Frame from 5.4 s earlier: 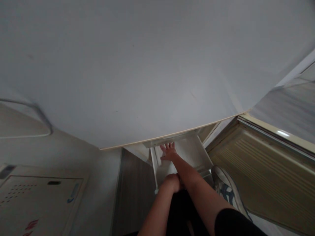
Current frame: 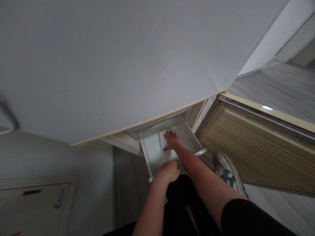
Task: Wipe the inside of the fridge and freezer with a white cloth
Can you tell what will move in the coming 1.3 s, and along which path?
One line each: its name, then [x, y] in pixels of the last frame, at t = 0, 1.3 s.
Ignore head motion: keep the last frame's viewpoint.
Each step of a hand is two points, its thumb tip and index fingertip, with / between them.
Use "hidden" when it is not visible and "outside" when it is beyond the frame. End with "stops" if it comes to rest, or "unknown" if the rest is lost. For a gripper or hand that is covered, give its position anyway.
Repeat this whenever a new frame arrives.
right hand: [165, 151]/[165, 135] [169, 159]/[162, 141]

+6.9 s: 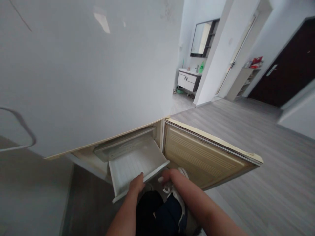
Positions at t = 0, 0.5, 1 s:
white cloth: [161, 179] [157, 171] [156, 169]
left hand: [144, 184]/[144, 177] [143, 184]/[144, 177] [143, 177]/[142, 173]
right hand: [165, 186]/[163, 180] [159, 179]/[159, 176] [157, 176]/[155, 170]

